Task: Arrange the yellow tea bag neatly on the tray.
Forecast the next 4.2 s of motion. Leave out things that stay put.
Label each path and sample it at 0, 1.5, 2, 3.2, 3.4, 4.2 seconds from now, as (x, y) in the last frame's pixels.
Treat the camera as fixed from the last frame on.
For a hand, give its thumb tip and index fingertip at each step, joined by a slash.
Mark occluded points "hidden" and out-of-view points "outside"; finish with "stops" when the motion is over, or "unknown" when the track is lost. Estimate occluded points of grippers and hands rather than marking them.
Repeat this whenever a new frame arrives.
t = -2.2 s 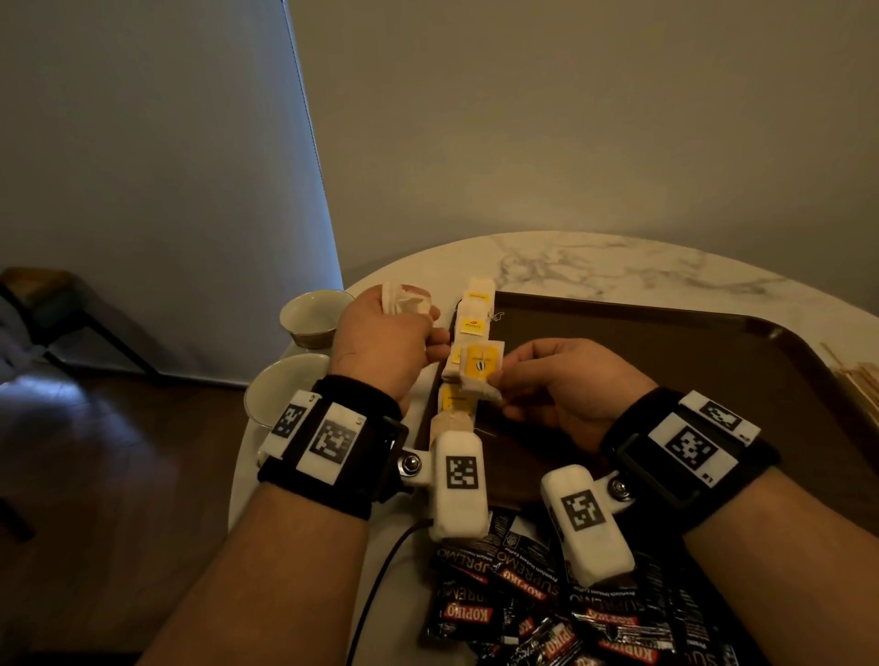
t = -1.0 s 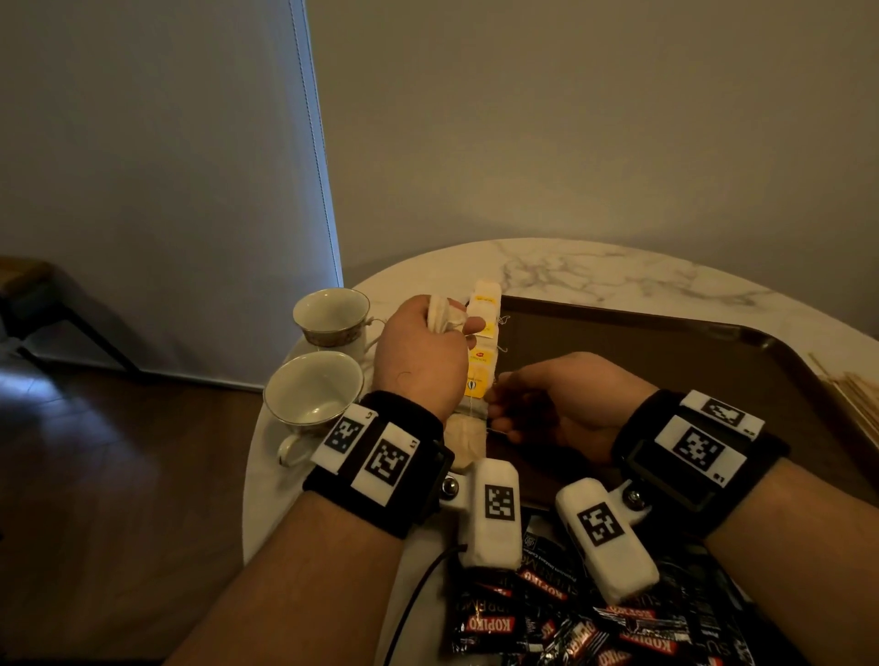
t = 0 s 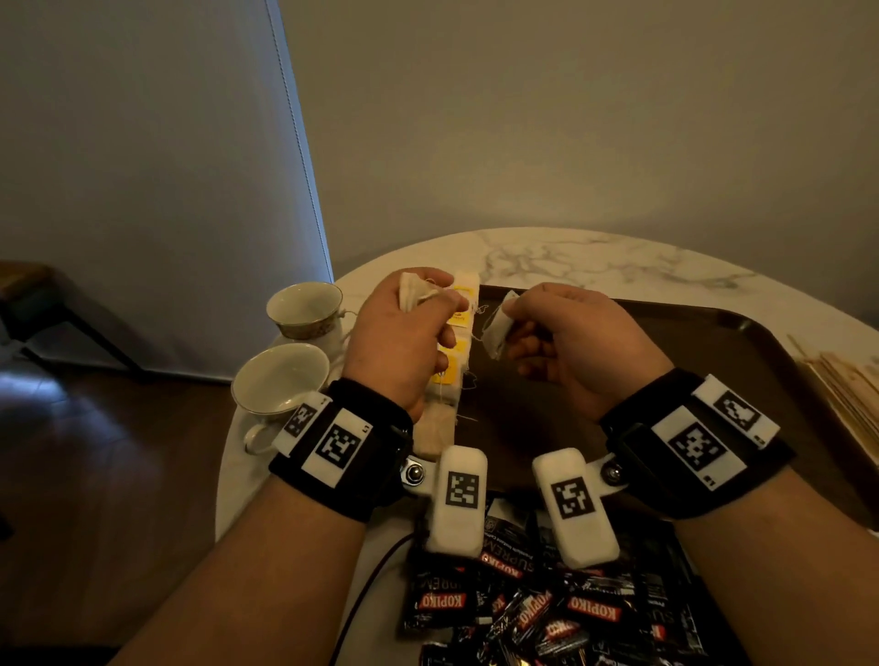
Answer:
tea bag with yellow tag: (499, 325) (451, 392) (435, 423) stops
bunch of white tea bags: (416, 291) (386, 331) (395, 346) (407, 318) (408, 320) (420, 289)
left hand: (448, 300)/(451, 285) (400, 341)/(425, 346) (406, 361)/(441, 358) (419, 334)/(449, 333) (428, 336)/(455, 338) (435, 305)/(460, 299)
right hand: (506, 306)/(500, 317) (468, 422)/(473, 404) (456, 427)/(451, 419) (482, 404)/(468, 411) (477, 402)/(461, 407) (485, 334)/(471, 331)

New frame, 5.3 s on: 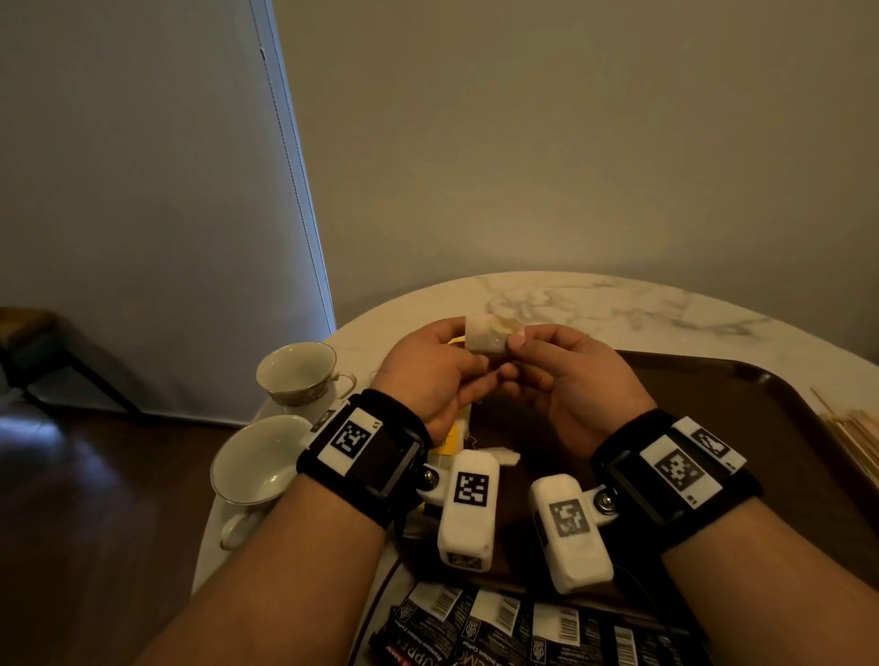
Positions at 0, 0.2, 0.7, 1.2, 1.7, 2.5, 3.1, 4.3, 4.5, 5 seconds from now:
tea bag with yellow tag: (490, 334) (488, 341) (484, 347) (515, 335) (494, 309) (462, 329) (463, 336) stops
white tea bag: (500, 457) (500, 457) (500, 457) (500, 457) (500, 457) (500, 457) (500, 457) (500, 457) (490, 587) (482, 486)
left hand: (482, 363)/(492, 328) (474, 330)/(488, 332) (486, 357)/(478, 326) (467, 308)/(486, 305) (486, 295)/(486, 297) (453, 265)/(453, 302) (460, 271)/(447, 304) (455, 293)/(450, 314) (447, 317)/(458, 322) (430, 405)/(462, 369)
right hand: (511, 340)/(511, 338) (516, 341)/(515, 331) (509, 335)/(505, 333) (531, 311)/(519, 308) (504, 328)/(522, 313) (470, 337)/(473, 332) (486, 337)/(479, 342) (496, 413)/(494, 415) (487, 480)/(497, 458) (507, 402)/(503, 389)

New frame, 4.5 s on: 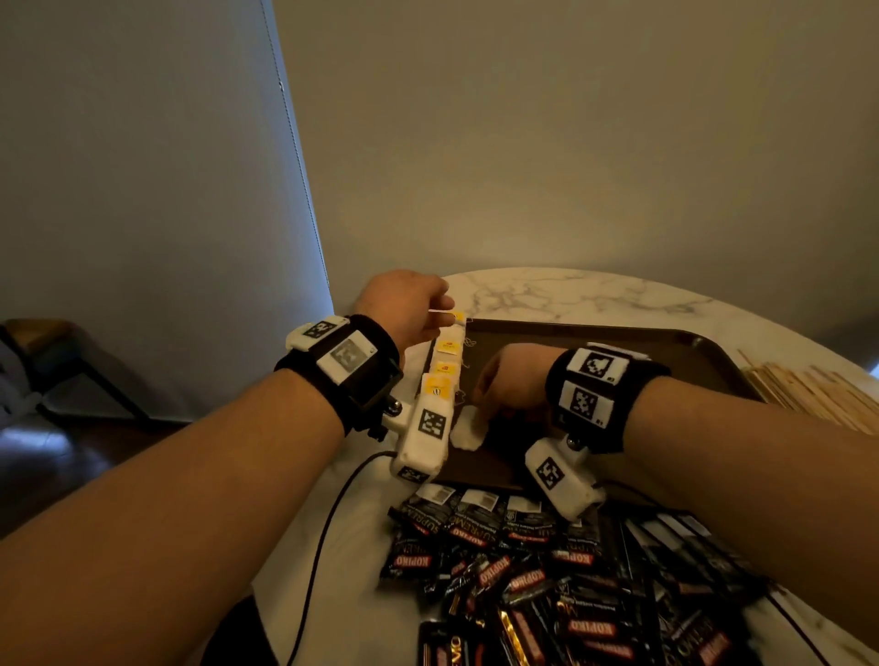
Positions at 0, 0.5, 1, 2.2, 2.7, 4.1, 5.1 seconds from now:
white tea bag: (468, 427) (465, 341) (456, 318) (447, 331) hidden (451, 328) (451, 328)
left hand: (438, 289)/(446, 291) (427, 348)/(450, 320) (449, 288)/(449, 291) (439, 266)/(426, 295) (445, 271)/(431, 295) (449, 276)/(437, 299) (443, 309)/(433, 322)
right hand: (473, 417)/(482, 405) (485, 349)/(482, 339) (478, 285)/(465, 299) (458, 333)/(458, 332) (444, 334)/(443, 332) (476, 289)/(454, 325) (473, 317)/(450, 363)

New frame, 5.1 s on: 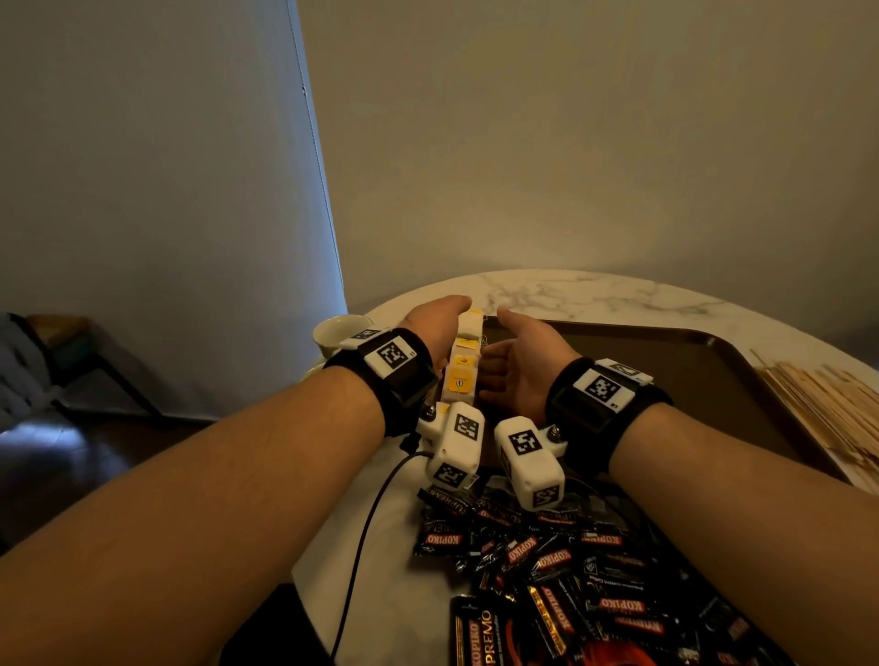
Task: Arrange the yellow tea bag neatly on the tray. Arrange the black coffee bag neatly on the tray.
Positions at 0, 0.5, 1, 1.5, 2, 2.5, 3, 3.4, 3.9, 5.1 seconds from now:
bunch of black coffee sachets: (481, 511) (481, 511) (481, 511) (481, 511) (481, 511) (452, 501) (461, 463) (499, 389) (479, 360) (415, 516)
bunch of black coffee sachets: hidden hidden hidden hidden hidden hidden hidden (547, 585) (547, 585) (504, 526)
left hand: (468, 303)/(458, 315) (466, 315)/(463, 330) (458, 338)/(441, 350) (456, 357)/(455, 378) (417, 419)/(427, 430) (418, 498)/(428, 505) (411, 457)/(423, 465) (419, 381)/(432, 419) (486, 318)/(513, 330) (425, 534)/(441, 478)
right hand: (495, 312)/(471, 357) (490, 318)/(467, 367) (495, 344)/(478, 402) (489, 361)/(481, 415) (459, 551)/(446, 469) (474, 553)/(434, 493) (479, 477)/(441, 445) (525, 396)/(502, 345) (465, 407)/(466, 349) (508, 552)/(482, 513)

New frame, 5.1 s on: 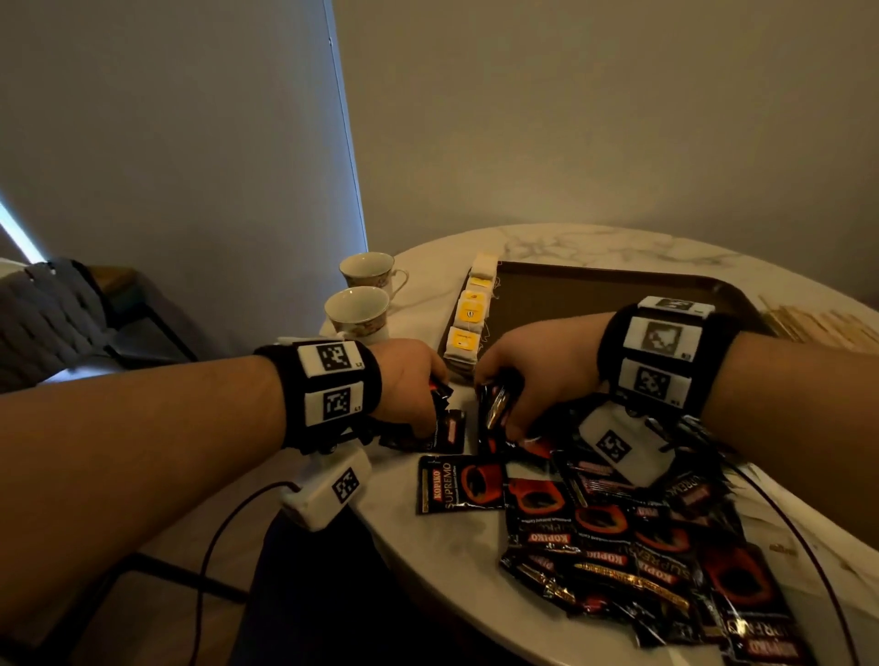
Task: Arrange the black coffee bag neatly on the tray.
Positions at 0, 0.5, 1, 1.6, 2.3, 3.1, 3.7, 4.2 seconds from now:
bunch of black coffee sachets: (426, 419) (434, 335) (507, 251) (522, 270) (502, 258) (520, 275) (519, 270) (496, 252)
bunch of black coffee sachets: (500, 413) (519, 320) (560, 242) hidden hidden hidden hidden hidden
left hand: (433, 425)/(449, 387) (477, 323)/(472, 311) (530, 188)/(556, 221) (531, 242)/(549, 236) (505, 225)/(525, 222) (541, 232)/(556, 245) (528, 243)/(549, 244) (519, 251)/(516, 243)
right hand: (502, 435)/(483, 409) (518, 307)/(497, 295) (561, 229)/(550, 204) (528, 241)/(527, 209) (516, 270)/(513, 231) (505, 298)/(494, 227) (503, 300)/(493, 227) (520, 248)/(523, 210)

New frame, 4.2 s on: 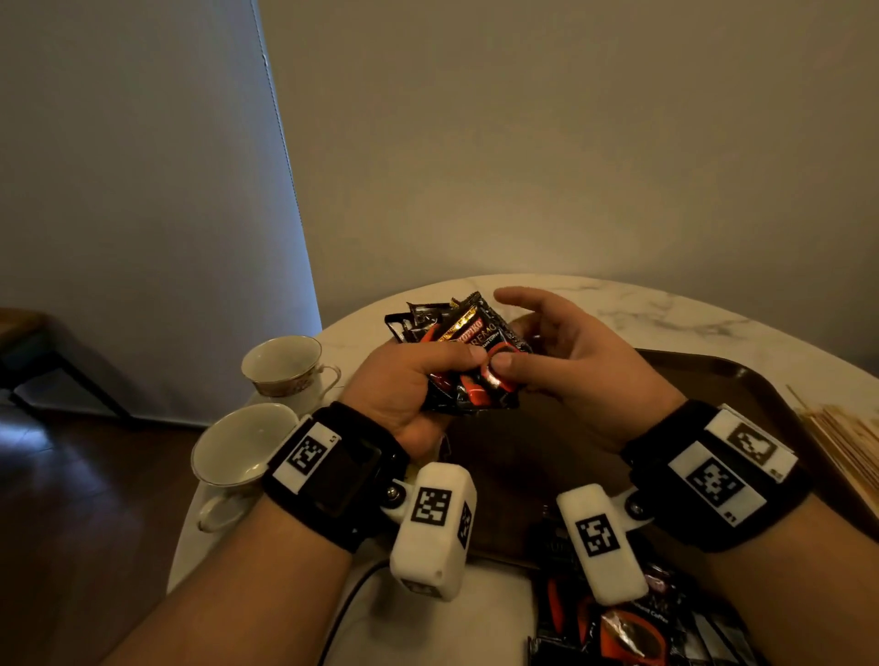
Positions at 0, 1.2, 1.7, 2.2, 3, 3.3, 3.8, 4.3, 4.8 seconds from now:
bunch of black coffee sachets: (456, 353) (447, 336) (408, 311) (380, 304) (404, 321) (416, 328) (421, 326) (428, 325) (405, 320)
black coffee sachet: hidden (526, 347) (500, 300) (472, 334) (462, 336) stops
black coffee sachet: hidden hidden hidden hidden (425, 329) (439, 337) (468, 338) (481, 339) (463, 316)
left hand: (488, 361)/(485, 335) (490, 355)/(487, 317) (451, 313)/(429, 297) (420, 323)/(382, 293) (451, 331)/(421, 311) (461, 337)/(438, 322) (472, 355)/(454, 321) (473, 350)/(456, 318) (453, 327)/(429, 313)
right hand: (489, 360)/(494, 295) (532, 314)/(517, 321) (512, 330)/(513, 315) (495, 348)/(505, 347) (501, 343)/(502, 351) (482, 321)/(473, 339) (485, 331)/(474, 321) (503, 309)/(484, 315) (477, 345)/(469, 331)

